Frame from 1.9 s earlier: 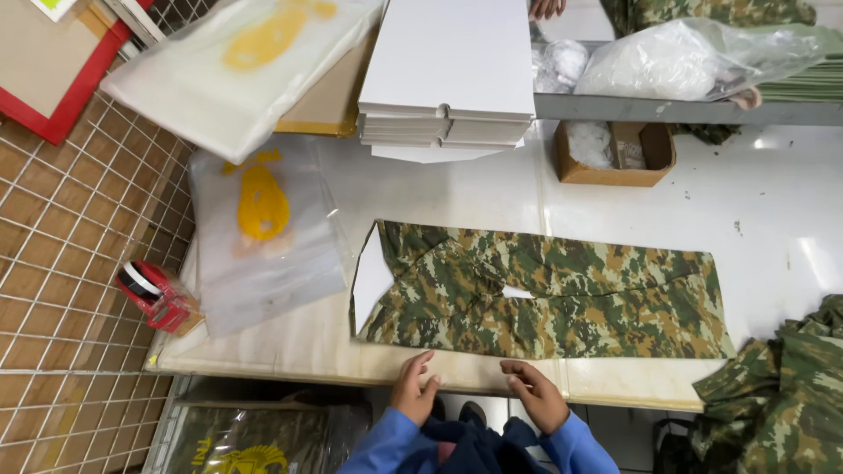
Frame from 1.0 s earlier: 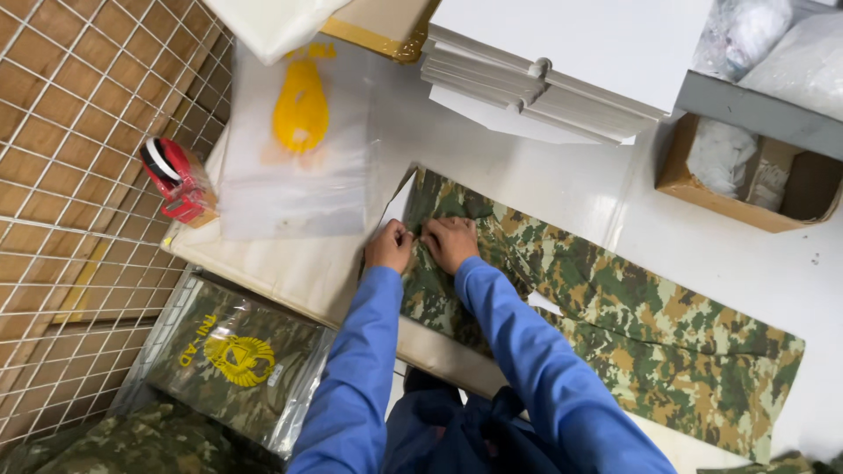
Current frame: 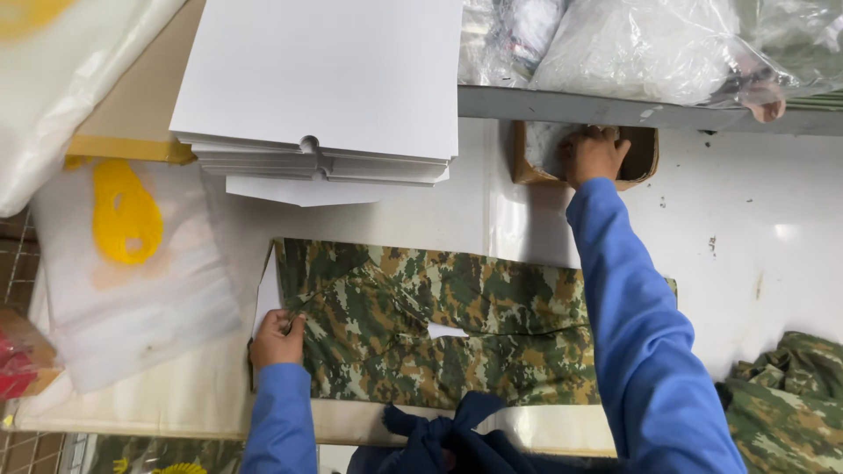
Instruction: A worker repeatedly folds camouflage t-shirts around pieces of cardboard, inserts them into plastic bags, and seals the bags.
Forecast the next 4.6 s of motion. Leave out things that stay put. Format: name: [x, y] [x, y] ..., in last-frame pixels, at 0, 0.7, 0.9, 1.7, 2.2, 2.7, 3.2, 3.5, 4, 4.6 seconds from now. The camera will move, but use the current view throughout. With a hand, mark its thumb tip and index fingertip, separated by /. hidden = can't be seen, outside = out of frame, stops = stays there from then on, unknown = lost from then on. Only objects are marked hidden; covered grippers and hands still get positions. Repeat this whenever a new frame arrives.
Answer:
camouflage t-shirt: [474, 327] [460, 332] [436, 322] [408, 337] [442, 334] [462, 320] [422, 340] [380, 352] [390, 338] [382, 340]
white cardboard insert: [267, 290] [272, 293] [264, 299] [268, 287] [263, 297] [260, 319] [351, 265] [340, 257] [334, 260] [349, 248]
small clear plastic clip: hidden [300, 338] [283, 321] [277, 325] [293, 322] [293, 322] hidden hidden hidden hidden
left hand: [302, 325]/[291, 323] [307, 323]/[294, 315] [307, 329]/[296, 319] [293, 334]/[281, 322] [294, 336]/[279, 329] [457, 370]/[458, 335] [449, 393]/[458, 376] [364, 407]/[371, 387] [315, 301]/[311, 310] [308, 291]/[281, 285]
right hand: [566, 156]/[570, 152] [297, 336]/[287, 335] [288, 321]/[276, 314] [295, 325]/[298, 324] [353, 312]/[330, 295] [632, 334]/[658, 334] [370, 304]/[417, 270] [366, 298]/[374, 275] [391, 231]/[397, 227] [401, 241]/[396, 234]

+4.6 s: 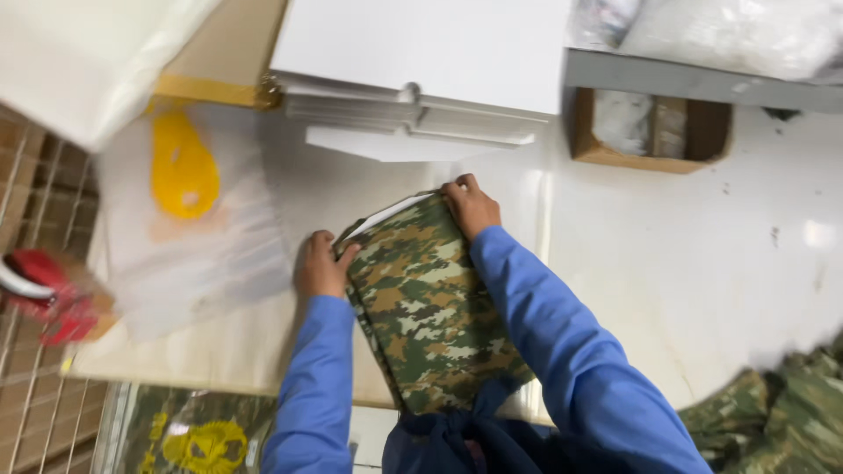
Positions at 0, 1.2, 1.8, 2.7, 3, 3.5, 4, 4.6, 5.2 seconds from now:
camouflage t-shirt: [428, 303] [458, 309] [443, 311] [461, 303] [468, 305] [461, 306] [437, 317] [440, 318] [533, 330]
white cardboard insert: [391, 213] [371, 245] [377, 241] [378, 242] [387, 241] [425, 220] [451, 212] [395, 229] hidden
small clear plastic clip: hidden [652, 136] [450, 208] [473, 215] [473, 215] [473, 215] [473, 215] [473, 215] hidden
small clear plastic clip: hidden hidden hidden hidden hidden [627, 147] [379, 235] [390, 241] hidden
left hand: [356, 251]/[329, 244] [453, 219]/[446, 217] [454, 219]/[449, 217] [458, 221]/[460, 216] [464, 222]/[461, 200] [396, 246]/[381, 244] [388, 248]/[384, 245] [387, 241]/[369, 237] outside
right hand: [452, 204]/[446, 197] [649, 145]/[661, 137] [454, 204]/[455, 198] [657, 130]/[658, 125] [639, 119]/[639, 123] [636, 151]/[637, 148] [380, 228]/[384, 220] [401, 228]/[402, 227] [723, 338]/[683, 281]

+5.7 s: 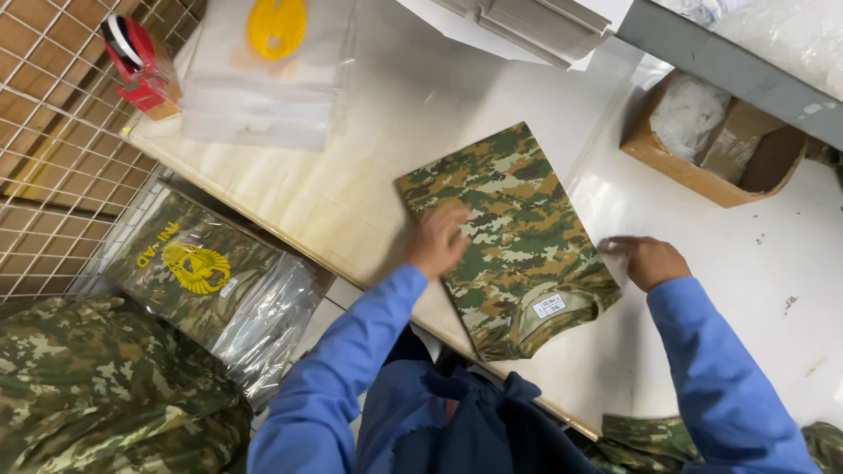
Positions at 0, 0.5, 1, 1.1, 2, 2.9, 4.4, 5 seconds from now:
camouflage t-shirt: [511, 240] [509, 239] [487, 236] [486, 242] [498, 243] [498, 245] [485, 227] [482, 196]
clear plastic bag with yellow emblem: [270, 53] [270, 53] [271, 44] [273, 38] [329, 119] [347, 99] [408, 86] [382, 96]
left hand: [471, 243]/[475, 216] [305, 113]/[302, 90] [292, 79]/[292, 84] [300, 69]/[300, 72] [365, 169]/[367, 177] [377, 165]/[369, 149] [392, 171]/[390, 164] [397, 202]/[390, 202]
right hand: [637, 266]/[609, 251] [525, 184]/[538, 169] [496, 189]/[509, 176] [499, 191]/[509, 167] [411, 177]/[401, 179] [426, 177]/[441, 154] [396, 236]/[395, 203] [398, 207]/[397, 185]

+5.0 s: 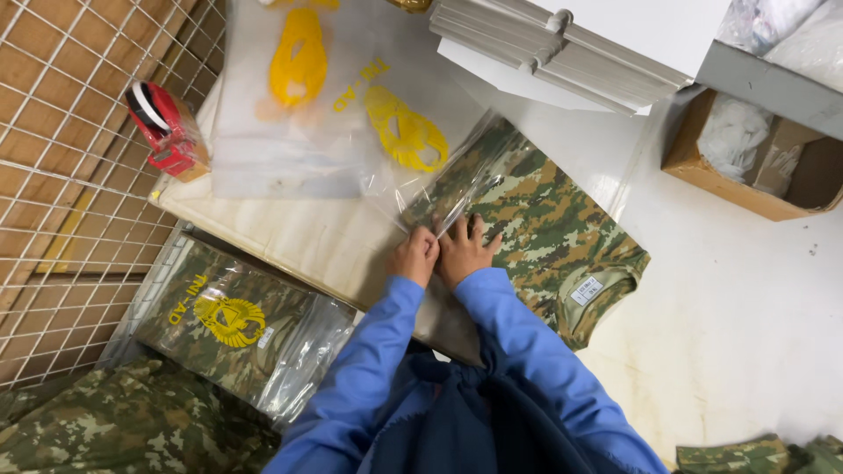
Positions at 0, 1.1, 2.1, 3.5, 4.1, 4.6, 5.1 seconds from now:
camouflage t-shirt: [527, 234] [467, 258] [458, 203] [213, 327] [215, 313] stops
clear plastic bag with yellow emblem: [415, 142] [461, 170] [459, 213] [227, 329] [225, 319] stops
camouflage t-shirt: hidden hidden hidden outside outside [41, 317] [532, 304]
left hand: [439, 247]/[431, 247] [401, 264]/[400, 266] [399, 317]/[391, 317] [223, 413]/[222, 409] outside outside [243, 214]/[203, 198]
right hand: [441, 251]/[437, 230] [540, 258]/[545, 259] [547, 333]/[539, 320] [272, 321]/[263, 309] outside unknown

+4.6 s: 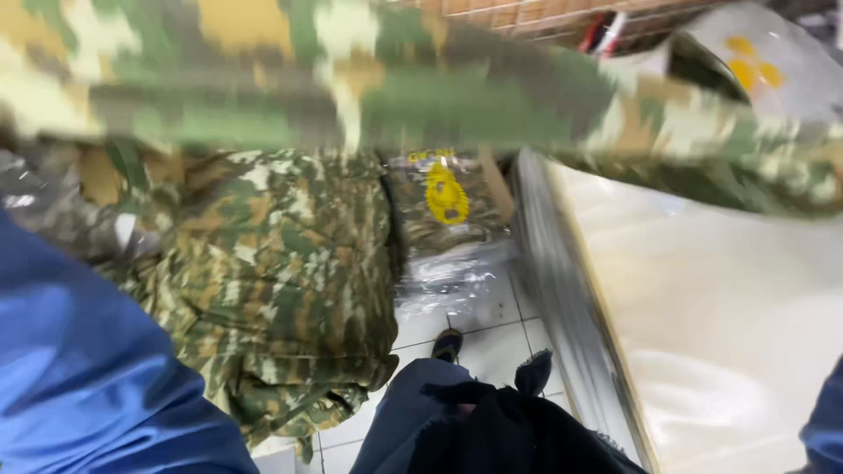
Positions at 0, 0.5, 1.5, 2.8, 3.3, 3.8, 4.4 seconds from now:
camouflage t-shirt: [421, 86] [798, 406] [693, 397] [751, 419] [751, 419] [751, 419] [772, 441]
white cardboard insert: hidden hidden hidden [807, 417] [760, 330] [733, 291] [753, 281]
left hand: [96, 132]/[97, 116] [789, 150]/[787, 118] [792, 254]/[803, 223] [734, 311]/[734, 306] [661, 256]/[670, 235] [666, 213]/[657, 208] [721, 254]/[738, 233]

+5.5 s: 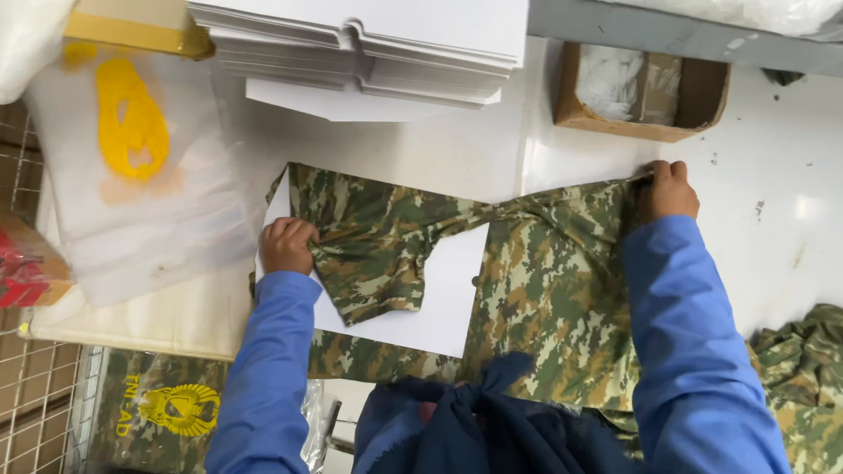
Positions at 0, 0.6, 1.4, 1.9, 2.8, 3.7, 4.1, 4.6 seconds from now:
camouflage t-shirt: [494, 283] [483, 277] [493, 264] [494, 271] [479, 262] [501, 262] [498, 270] [477, 276]
white cardboard insert: [389, 283] [379, 301] [288, 274] stops
left hand: [303, 252]/[318, 247] [296, 228]/[308, 238] [307, 378]/[260, 368] [305, 384]/[305, 365] [429, 327]/[438, 304] [311, 231]/[287, 224] [303, 236]/[296, 240] [317, 251]/[300, 247]
right hand: [656, 195]/[651, 170] [628, 260]/[656, 235] [388, 320]/[360, 329] [377, 323]/[358, 331] [619, 402]/[630, 399] [473, 268]/[475, 248] [302, 239]/[310, 234] [477, 155]/[482, 139]

